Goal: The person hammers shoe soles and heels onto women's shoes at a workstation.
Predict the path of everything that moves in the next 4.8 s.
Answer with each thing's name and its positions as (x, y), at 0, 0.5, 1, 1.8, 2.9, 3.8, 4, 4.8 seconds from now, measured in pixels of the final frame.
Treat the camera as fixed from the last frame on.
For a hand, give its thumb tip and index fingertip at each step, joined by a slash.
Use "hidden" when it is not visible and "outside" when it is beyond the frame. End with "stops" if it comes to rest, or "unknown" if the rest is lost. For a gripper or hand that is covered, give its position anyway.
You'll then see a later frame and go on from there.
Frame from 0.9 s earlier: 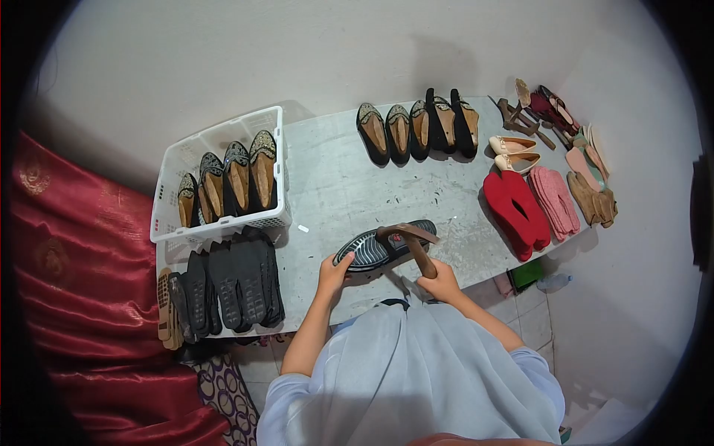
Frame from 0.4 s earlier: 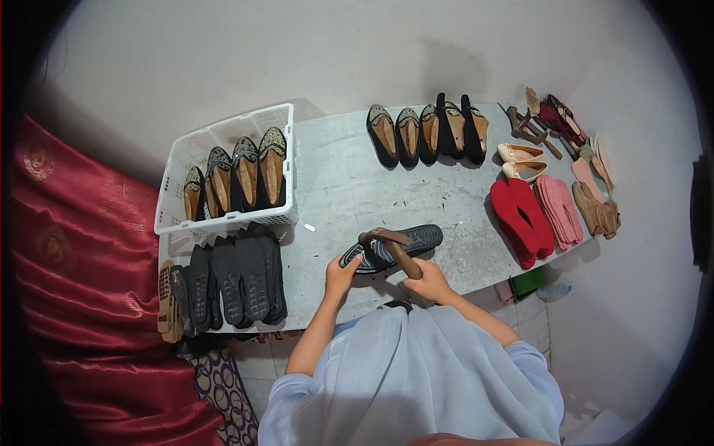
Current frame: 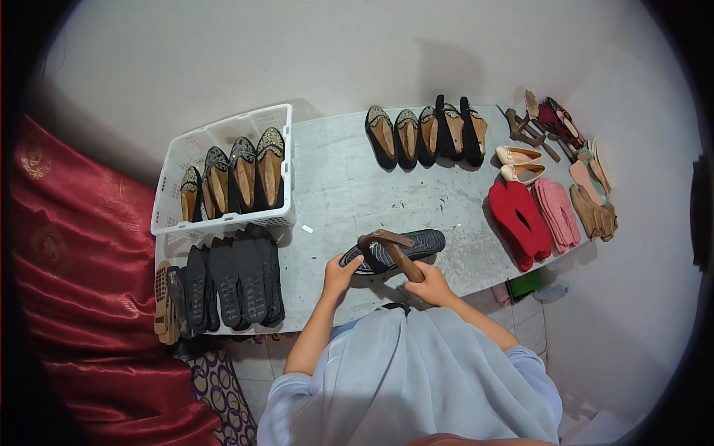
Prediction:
black shoe with ribbed rubber sole: (393, 251) (396, 252) (413, 228) stops
hammer with wooden handle: (400, 256) (444, 225) (451, 236) (466, 238) (437, 234) (438, 196) (442, 201) (453, 234)
left hand: (362, 257)/(360, 260) (365, 241)/(364, 239) (395, 193)/(385, 197) (428, 253)/(402, 226) (431, 254)/(395, 214) stops
right hand: (407, 284)/(412, 276) (439, 250)/(449, 239) (439, 255)/(447, 249) (454, 262)/(457, 260) (440, 259)/(443, 252) (437, 223)/(440, 219) (440, 228)/(443, 223) (450, 260)/(452, 254)

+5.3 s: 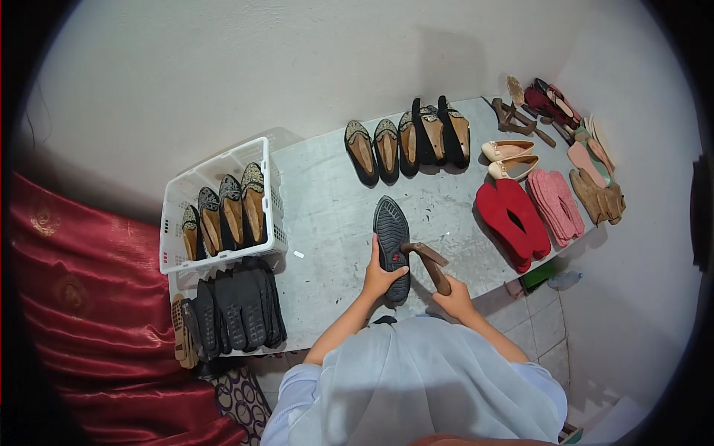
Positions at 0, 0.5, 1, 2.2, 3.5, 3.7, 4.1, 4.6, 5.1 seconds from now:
hammer with wooden handle: (433, 269) (418, 275) (408, 253) (431, 270) (454, 255) (450, 255) (456, 262) stops
left hand: (407, 270)/(372, 234) (405, 269)/(376, 242) (406, 268)/(382, 243) (405, 268)/(370, 233) (398, 270)/(369, 233) (397, 270)/(368, 233) (392, 270)/(366, 233) (388, 267)/(360, 236) (411, 270)/(378, 243)
right hand: (434, 294)/(439, 286) (422, 298)/(428, 291) (413, 276)/(419, 269) (430, 295)/(433, 288) (459, 275)/(469, 264) (456, 275)/(465, 263) (395, 236)/(402, 226) (393, 233)/(395, 226) (387, 243)/(424, 225)

